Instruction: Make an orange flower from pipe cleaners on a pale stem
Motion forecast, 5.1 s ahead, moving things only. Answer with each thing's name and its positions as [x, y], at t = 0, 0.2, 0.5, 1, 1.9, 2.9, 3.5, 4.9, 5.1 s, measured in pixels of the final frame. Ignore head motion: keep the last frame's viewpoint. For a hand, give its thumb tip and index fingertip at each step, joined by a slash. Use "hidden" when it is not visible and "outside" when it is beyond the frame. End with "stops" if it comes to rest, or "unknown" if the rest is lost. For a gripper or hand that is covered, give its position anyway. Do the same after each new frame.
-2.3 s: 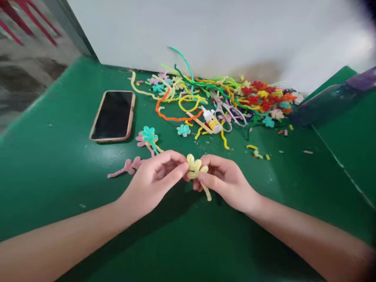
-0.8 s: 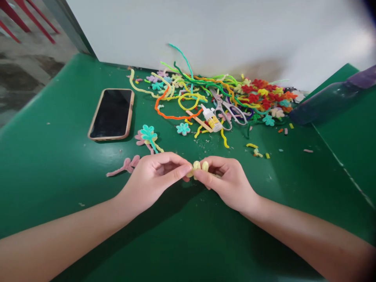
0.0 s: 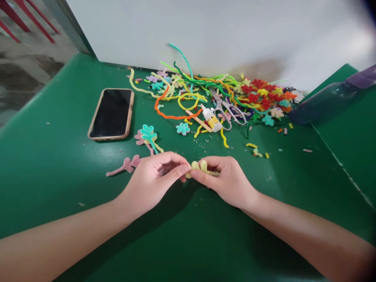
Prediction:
pale yellow pipe cleaner leafy stem: [197, 168] [196, 169] [198, 165] [192, 162] [192, 165] [187, 154] [181, 148] [196, 151] [189, 146]
left hand: [191, 166]/[191, 169] [190, 166]/[190, 171] [190, 164]/[188, 171] [183, 156]/[181, 164] [189, 163]/[188, 167] [182, 157]/[183, 164] [165, 149]/[158, 128] [198, 194]/[201, 156] [194, 182]/[193, 152]
right hand: [189, 174]/[194, 181] [187, 176]/[192, 183] [191, 169]/[202, 180] [195, 166]/[195, 174] [193, 170]/[195, 181] [197, 171]/[198, 169] [207, 154]/[202, 154] [214, 144]/[204, 142] [214, 144]/[205, 142]

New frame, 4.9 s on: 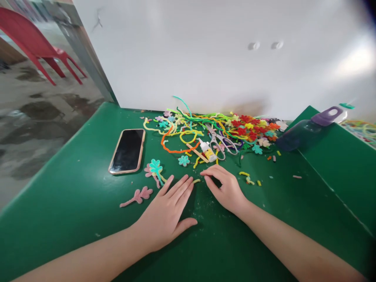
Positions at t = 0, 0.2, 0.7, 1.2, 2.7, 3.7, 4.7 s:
pale yellow pipe cleaner leafy stem: [194, 182] [188, 177] [177, 188] stops
left hand: [196, 224]/[198, 187] [192, 212]/[191, 184] [194, 245]/[190, 246] [196, 277]/[172, 265] [201, 266]/[177, 258] [181, 248]/[166, 266] [183, 243]/[170, 256]
right hand: [208, 177]/[200, 175] [208, 176]/[200, 175] [205, 179]/[198, 178] [203, 179]/[197, 179] [202, 182]/[195, 182] [205, 170]/[195, 170] [227, 125]/[225, 129]

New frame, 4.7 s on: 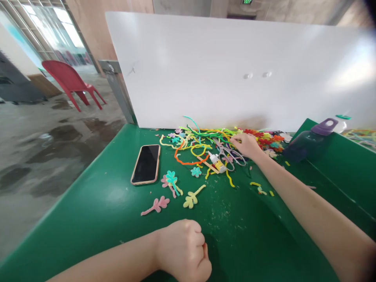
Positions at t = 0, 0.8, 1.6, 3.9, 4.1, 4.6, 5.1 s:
light orange pipe cleaner: [222, 133] [205, 149] [195, 177] [200, 213] [217, 207] [212, 207] [216, 224]
left hand: [203, 250]/[191, 263] [208, 233]/[195, 248] [201, 209]/[208, 201] unknown
right hand: [233, 138]/[231, 142] [222, 169]/[215, 168] [218, 211]/[211, 212] [224, 180]/[219, 181] [224, 179]/[219, 182] [230, 178]/[225, 183] [231, 179]/[229, 186]

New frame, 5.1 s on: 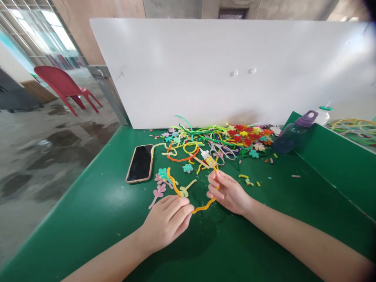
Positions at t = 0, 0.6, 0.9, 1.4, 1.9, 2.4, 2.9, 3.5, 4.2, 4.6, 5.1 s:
light orange pipe cleaner: [195, 211] [192, 190] [191, 181] [192, 167] [187, 171] [190, 177] [188, 181] [187, 168] [187, 164] stops
left hand: [187, 212]/[193, 212] [180, 193]/[180, 195] [166, 183]/[167, 184] [154, 172]/[156, 171] [153, 169]/[155, 169] [155, 170]/[154, 171] [156, 172]/[156, 173] [152, 169]/[154, 168] [150, 165]/[149, 167] [150, 165]/[148, 169] [151, 165]/[148, 170]
right hand: [216, 172]/[214, 179] [220, 167]/[218, 172] [225, 161]/[224, 166] [225, 160]/[222, 161] [219, 172]/[219, 173] [224, 165]/[222, 166] [215, 176]/[209, 173] [222, 165]/[222, 165] [224, 162]/[226, 162] stops

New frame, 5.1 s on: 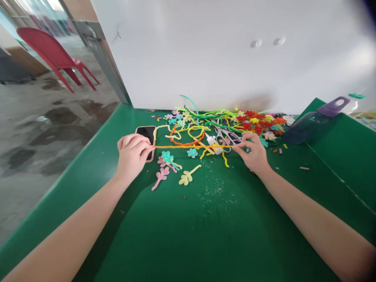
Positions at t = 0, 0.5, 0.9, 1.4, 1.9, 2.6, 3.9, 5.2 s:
light orange pipe cleaner: [193, 146] [189, 151] [189, 150] [191, 145] [191, 145] [211, 155] [215, 170] [182, 150]
left hand: [153, 147]/[150, 152] [152, 146]/[150, 148] [152, 145]/[151, 147] [156, 148]/[153, 152] [152, 146]/[152, 149] [171, 172]/[166, 176] [188, 194]/[182, 203] [134, 141]/[137, 148]
right hand: [233, 147]/[235, 149] [228, 151]/[229, 151] [228, 152]/[228, 153] [231, 150]/[235, 156] [231, 150]/[234, 155] [252, 134]/[258, 143] [247, 138]/[252, 147] [225, 161]/[231, 168]

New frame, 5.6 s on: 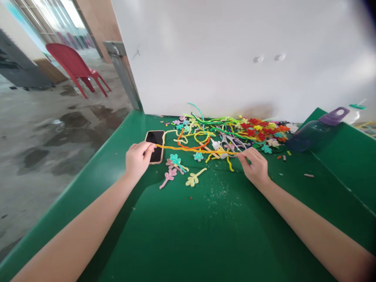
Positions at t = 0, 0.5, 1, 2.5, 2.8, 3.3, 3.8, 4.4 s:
light orange pipe cleaner: [196, 150] [211, 161] [214, 157] [212, 167] [201, 166] [202, 169] [201, 174] [214, 200]
left hand: [153, 146]/[155, 150] [188, 171]/[190, 170] [203, 194]/[209, 193] [187, 166]/[187, 166] [180, 161]/[180, 162] [179, 161]/[177, 163] [179, 160]/[177, 164] [197, 185]/[193, 190]
right hand: [237, 156]/[238, 162] [232, 168]/[233, 171] [210, 199]/[210, 198] [220, 174]/[222, 159] [221, 172]/[219, 172] [223, 168]/[223, 179] [219, 175]/[219, 184] [215, 188]/[201, 198]

